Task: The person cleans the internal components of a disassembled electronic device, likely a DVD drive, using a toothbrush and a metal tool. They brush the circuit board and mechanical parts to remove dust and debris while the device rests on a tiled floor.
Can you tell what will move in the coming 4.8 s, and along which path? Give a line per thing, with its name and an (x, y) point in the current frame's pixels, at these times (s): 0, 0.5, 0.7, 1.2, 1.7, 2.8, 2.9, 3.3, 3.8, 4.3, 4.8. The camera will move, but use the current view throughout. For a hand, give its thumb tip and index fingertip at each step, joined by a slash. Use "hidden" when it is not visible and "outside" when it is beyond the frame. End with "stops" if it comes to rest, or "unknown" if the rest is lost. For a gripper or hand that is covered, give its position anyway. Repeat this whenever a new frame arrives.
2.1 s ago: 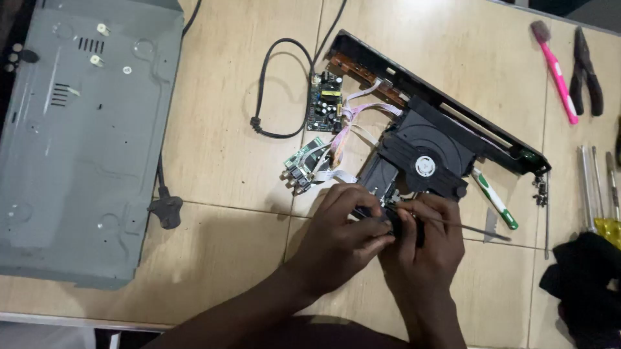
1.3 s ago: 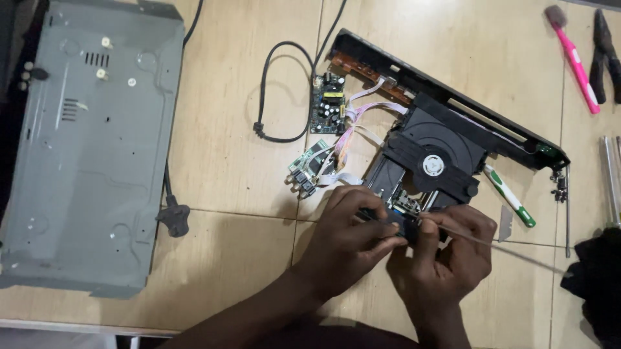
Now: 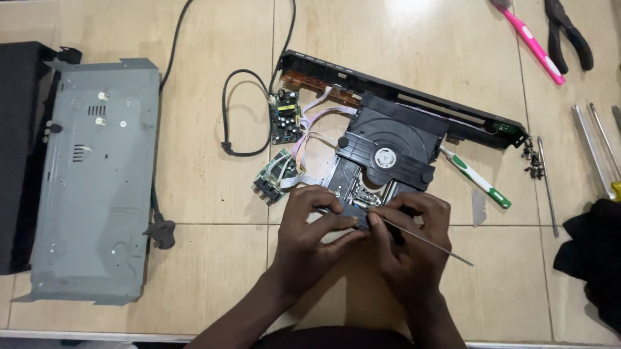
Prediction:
thin metal screwdriver shaft: (420, 238) (420, 238) (429, 237) (424, 228) (422, 229) (454, 245) (452, 246) (461, 240) (449, 240) (440, 235) (440, 233)
left hand: (367, 230)/(350, 221) (367, 231)/(353, 222) (369, 232)/(354, 221) (366, 231)/(352, 222) (370, 231)/(353, 220) (382, 244)/(363, 215) (382, 244)/(363, 215) (384, 244)/(368, 218) (378, 235)/(369, 213) stops
right hand: (377, 213)/(375, 207) (376, 211)/(374, 208) (384, 213)/(381, 210) (376, 208)/(373, 206) (377, 208)/(373, 208) (416, 206)/(403, 195) (416, 205)/(402, 196) (418, 204)/(408, 193) (401, 213)/(394, 207) (391, 212)/(391, 210) (392, 211)/(389, 209)

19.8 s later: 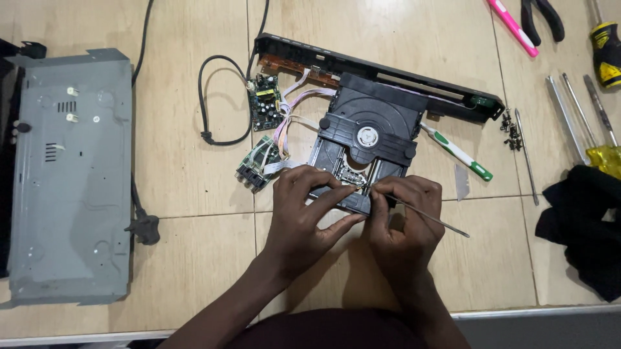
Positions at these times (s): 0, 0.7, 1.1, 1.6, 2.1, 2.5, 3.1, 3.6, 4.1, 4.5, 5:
thin metal screwdriver shaft: (420, 212) (420, 211) (421, 211) (423, 209) (424, 210) (424, 209) (422, 207) (435, 223) (419, 226) (417, 220) (417, 220)
green and white toothbrush: (452, 149) (452, 149) (452, 149) (452, 149) (452, 149) (452, 149) (452, 149) (452, 149) (452, 149) (454, 148) (526, 179)
right hand: (373, 185)/(375, 190) (373, 185)/(376, 192) (373, 185)/(377, 192) (376, 183)/(377, 190) (377, 184)/(378, 191) (376, 184)/(379, 191) (376, 184)/(378, 189) (409, 203)/(431, 184) (412, 239)/(429, 208) (479, 168)/(480, 157) (591, 211)/(580, 198)

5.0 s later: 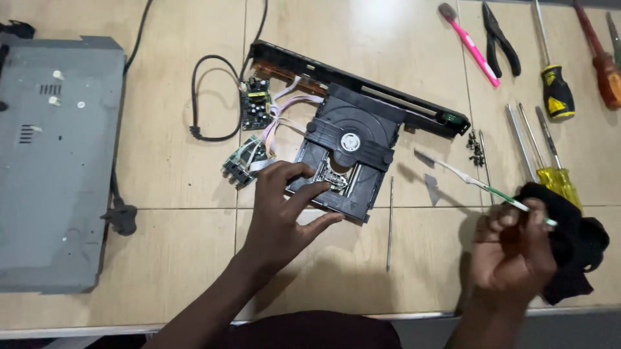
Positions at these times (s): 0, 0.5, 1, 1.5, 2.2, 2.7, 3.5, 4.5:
green and white toothbrush: (485, 188) (399, 190) (384, 198) (383, 197) (387, 200) (392, 201) (388, 199) (426, 195)
left hand: (345, 215)/(327, 186) (340, 217)/(318, 171) (342, 216)/(320, 167) stops
right hand: (536, 218)/(529, 207) (444, 187)/(434, 191) (423, 206)/(420, 202) (422, 202)/(412, 201) (424, 209)/(419, 202) (431, 207)/(424, 198) (428, 206)/(418, 200) (459, 212)/(461, 210)

